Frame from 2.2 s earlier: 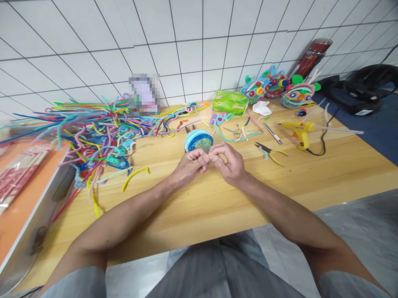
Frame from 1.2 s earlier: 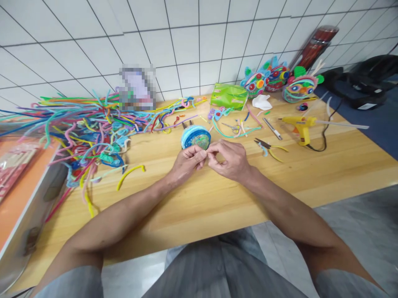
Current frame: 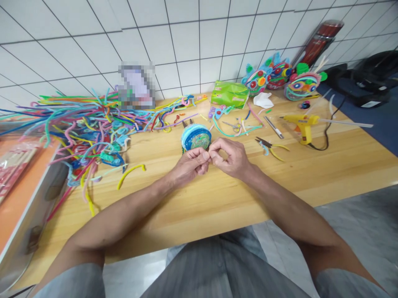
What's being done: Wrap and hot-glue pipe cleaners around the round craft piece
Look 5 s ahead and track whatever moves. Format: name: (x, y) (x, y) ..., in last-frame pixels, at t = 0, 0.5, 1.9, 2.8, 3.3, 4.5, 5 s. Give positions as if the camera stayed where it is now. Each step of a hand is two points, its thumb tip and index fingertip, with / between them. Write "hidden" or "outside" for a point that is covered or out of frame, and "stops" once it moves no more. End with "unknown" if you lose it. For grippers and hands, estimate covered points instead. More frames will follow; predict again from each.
left hand: (211, 153)/(204, 163) (211, 153)/(204, 163) (208, 150)/(203, 160) (201, 136)/(197, 147) (199, 152)/(192, 130) (201, 150)/(193, 127) (200, 149)/(193, 126)
right hand: (212, 152)/(212, 158) (210, 152)/(212, 156) (207, 151)/(205, 154) (211, 141)/(213, 146) (214, 139)/(215, 143) (201, 138)/(195, 139) (203, 144)/(191, 136)

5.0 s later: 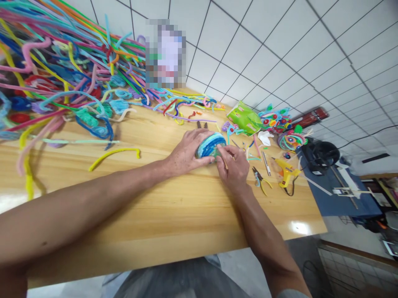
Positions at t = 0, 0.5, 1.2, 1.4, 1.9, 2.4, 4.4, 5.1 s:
round blue pipe-cleaner craft piece: (211, 146) (211, 146) (211, 147) (211, 147) (211, 146) (213, 149) (215, 154) (215, 154)
left hand: (214, 160)/(217, 135) (213, 161)/(216, 136) (213, 161)/(217, 136) (214, 161)/(217, 136) (213, 160)/(215, 136) (213, 162)/(215, 135) outside/(252, 254) (285, 286)/(243, 244)
right hand: (219, 157)/(215, 145) (217, 158)/(215, 149) (220, 158)/(217, 147) (221, 158)/(218, 147) (217, 158)/(216, 146) (230, 156)/(228, 144) outside (286, 292)/outside

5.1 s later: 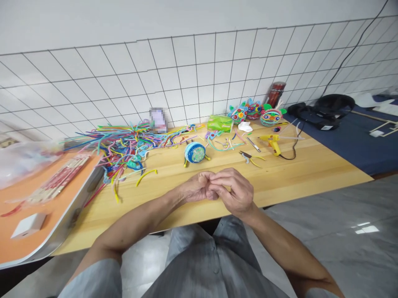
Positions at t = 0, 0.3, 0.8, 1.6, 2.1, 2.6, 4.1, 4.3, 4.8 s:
left hand: (206, 180)/(212, 187) (214, 183)/(211, 187) (205, 178)/(208, 186) (206, 180)/(210, 186) (203, 180)/(208, 189) (204, 183)/(206, 190) (210, 185)/(207, 193) (211, 185)/(209, 192) (214, 186)/(210, 192)
right hand: (210, 184)/(210, 185) (204, 180)/(200, 181) (202, 177)/(200, 177) (207, 180)/(201, 180) (209, 180)/(205, 181) (208, 182)/(205, 183) (209, 187)/(208, 186) (208, 185)/(205, 181) (209, 187)/(204, 179)

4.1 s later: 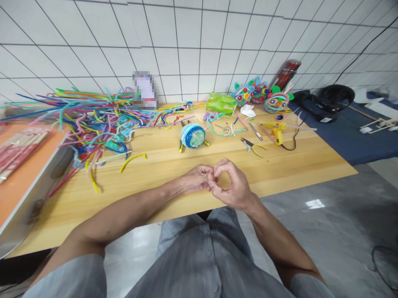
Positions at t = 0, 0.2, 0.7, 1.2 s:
left hand: (216, 178)/(207, 183) (216, 177)/(210, 182) (219, 178)/(211, 183) (218, 171)/(215, 177)
right hand: (213, 179)/(214, 179) (212, 177)/(212, 174) (213, 178)/(211, 172) (216, 174)/(214, 166)

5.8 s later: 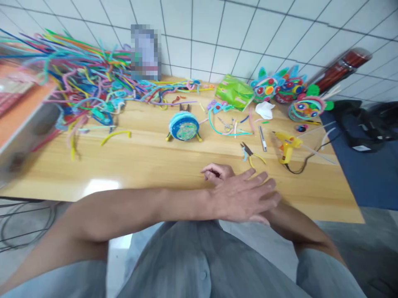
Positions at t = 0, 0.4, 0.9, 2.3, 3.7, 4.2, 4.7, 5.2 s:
yellow hot glue gun: (287, 145) (287, 145) (287, 145) (287, 145) (289, 147) (242, 119) (205, 135) (201, 136)
left hand: (268, 223)/(276, 196) (244, 250)/(251, 225) (180, 139)/(175, 112) (179, 134)/(176, 111) (184, 132)/(179, 107) (186, 135)/(180, 108) (187, 137)/(181, 108) (187, 138)/(183, 109)
right hand: (197, 178)/(196, 174) (184, 175)/(196, 178) (191, 135)/(200, 125) (189, 141)/(191, 121) (279, 148)/(290, 154) (227, 127)/(230, 129) (201, 139)/(196, 129) (200, 139)/(192, 128)

